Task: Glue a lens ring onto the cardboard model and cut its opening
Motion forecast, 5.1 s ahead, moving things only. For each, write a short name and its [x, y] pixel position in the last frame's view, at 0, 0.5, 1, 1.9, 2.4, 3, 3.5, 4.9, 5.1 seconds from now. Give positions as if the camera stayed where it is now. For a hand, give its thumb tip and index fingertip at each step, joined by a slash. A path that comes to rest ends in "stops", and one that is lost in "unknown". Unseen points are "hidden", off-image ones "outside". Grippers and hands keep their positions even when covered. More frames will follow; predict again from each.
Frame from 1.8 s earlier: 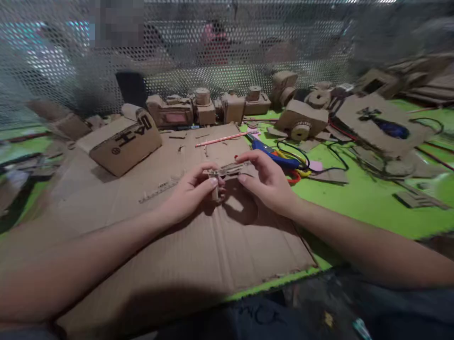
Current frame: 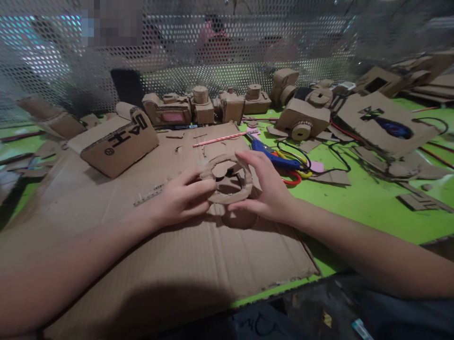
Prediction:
cardboard lens ring with attached tab: [228, 178] [206, 156] [218, 174] [224, 173] [223, 173] [225, 169] [222, 176] [218, 166] [218, 166]
left hand: [208, 195]/[219, 192] [197, 158]/[202, 160] [202, 176]/[213, 175] [209, 172]/[221, 172] [208, 175]/[220, 173] [202, 171]/[224, 174] [207, 172]/[222, 168] [206, 167]/[215, 164] [204, 167]/[213, 164]
right hand: [226, 214]/[229, 151] [235, 191]/[237, 139] [230, 186]/[225, 179] [238, 179]/[228, 174] [238, 180]/[228, 176] [239, 181]/[230, 173] [236, 187]/[223, 179] [271, 170]/[271, 156] [285, 167]/[276, 149]

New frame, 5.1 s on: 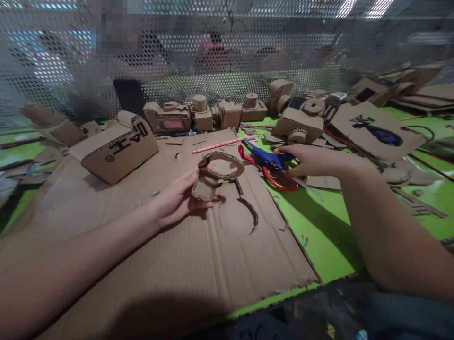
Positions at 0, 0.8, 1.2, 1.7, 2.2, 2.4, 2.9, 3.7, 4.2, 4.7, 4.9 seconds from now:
cardboard lens ring with attached tab: [216, 173] [220, 177] [228, 181] [230, 186] [227, 179] [224, 176] [222, 173] [211, 163] [231, 184] [232, 183] [229, 179]
left hand: [203, 174]/[212, 171] [204, 176]/[215, 176] [211, 180]/[221, 179] [215, 182]/[223, 184] [212, 178]/[222, 177] [208, 177]/[222, 177] [205, 173]/[218, 173] [199, 164]/[207, 162] [215, 184]/[225, 181] [219, 183]/[226, 181] [216, 179]/[224, 176]
right hand: [282, 173]/[273, 156] [228, 196]/[219, 190] [224, 198]/[219, 202] [223, 194]/[224, 206] [223, 198]/[222, 200] [222, 197]/[223, 196] [226, 185]/[224, 187] [230, 179]/[231, 171] [222, 195]/[215, 201] [223, 194]/[206, 186] [222, 192]/[210, 186]

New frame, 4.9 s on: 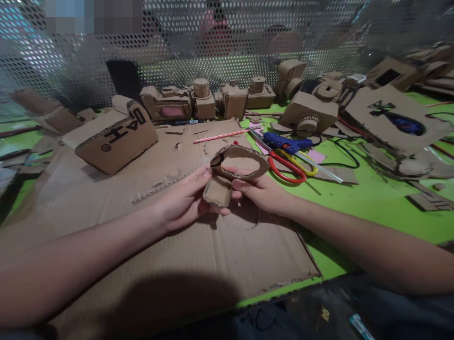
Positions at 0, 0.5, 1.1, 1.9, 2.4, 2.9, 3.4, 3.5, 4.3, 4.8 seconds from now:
cardboard lens ring with attached tab: [233, 170] [229, 165] [234, 170] [214, 149] [225, 164] [231, 180] [228, 183] [228, 181] [232, 170] [232, 177]
left hand: [218, 170]/[227, 167] [211, 167]/[227, 165] [218, 169]/[231, 166] [206, 152]/[210, 150] [215, 166]/[216, 162] [225, 184]/[229, 179] [224, 186]/[228, 182] [223, 186]/[227, 180] [212, 190]/[222, 189] [215, 196]/[221, 191]
right hand: [225, 184]/[212, 177] [227, 182]/[221, 183] [232, 180]/[223, 168] [234, 172]/[233, 175] [243, 173]/[245, 181] [238, 185]/[225, 177] [235, 188]/[222, 183] [233, 188]/[223, 180] [243, 165]/[243, 169] [241, 167]/[248, 178]

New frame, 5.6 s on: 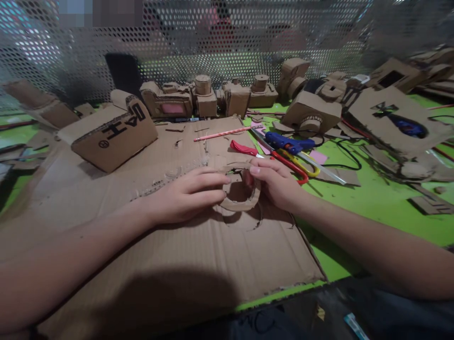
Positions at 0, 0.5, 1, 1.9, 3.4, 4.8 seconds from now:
cardboard lens ring with attached tab: [238, 187] [239, 191] [234, 186] [232, 188] [218, 153] [210, 147]
left hand: [219, 202]/[225, 198] [217, 206]/[226, 203] [212, 197]/[225, 196] [213, 197]/[225, 194] [208, 174]/[214, 168] [201, 147]/[204, 146]
right hand: [244, 170]/[249, 185] [242, 171]/[249, 186] [228, 167]/[239, 171] [220, 172]/[226, 174] [222, 168]/[232, 175] [226, 164]/[229, 162]

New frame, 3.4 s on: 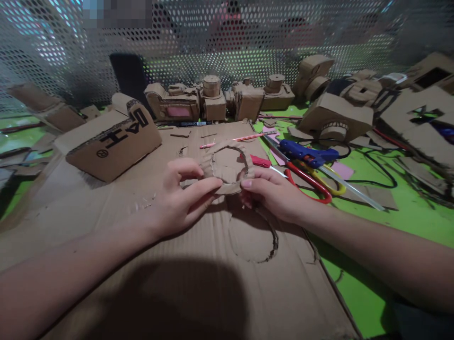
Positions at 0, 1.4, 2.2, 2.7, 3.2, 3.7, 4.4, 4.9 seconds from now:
cardboard lens ring with attached tab: [227, 168] [217, 160] [225, 161] [228, 158] [230, 156] [229, 161] stops
left hand: [214, 190]/[221, 186] [207, 160]/[210, 157] [207, 161]/[222, 161] [215, 178]/[224, 159] [225, 193]/[223, 172] [229, 198]/[220, 173] [230, 204]/[221, 179] [229, 198]/[219, 182]
right hand: [231, 187]/[242, 194] [235, 179]/[238, 176] [233, 174]/[231, 173] [236, 170]/[230, 171] [227, 197]/[227, 172] [225, 196]/[224, 173] [224, 203]/[224, 175] [223, 200]/[226, 176]

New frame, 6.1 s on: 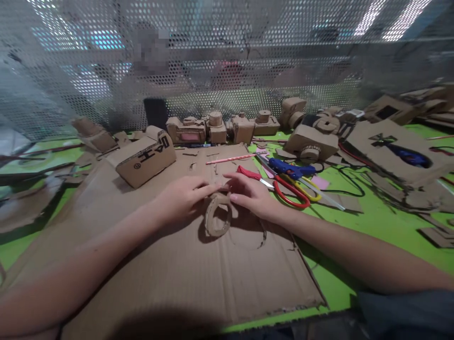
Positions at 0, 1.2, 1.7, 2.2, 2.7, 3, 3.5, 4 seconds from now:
cardboard lens ring with attached tab: [218, 213] [205, 179] [256, 131] [268, 132] [265, 148] [228, 174] [215, 187] [215, 174]
cardboard camera body with black lettering: [143, 159] [151, 137] [184, 153] [190, 162] [202, 178] [207, 175] stops
left hand: [209, 197]/[223, 188] [142, 139]/[137, 120] [171, 174]/[178, 165] [178, 180]/[184, 168] [196, 188]/[196, 163] [207, 184]/[208, 163] [200, 182]/[213, 163] [207, 178]/[211, 156]
right hand: [225, 196]/[220, 178] [199, 184]/[201, 181] [245, 132]/[244, 136] [257, 134]/[254, 134] [254, 140]/[252, 130] [235, 159]/[221, 146] [222, 182]/[210, 167] [221, 170]/[211, 157]

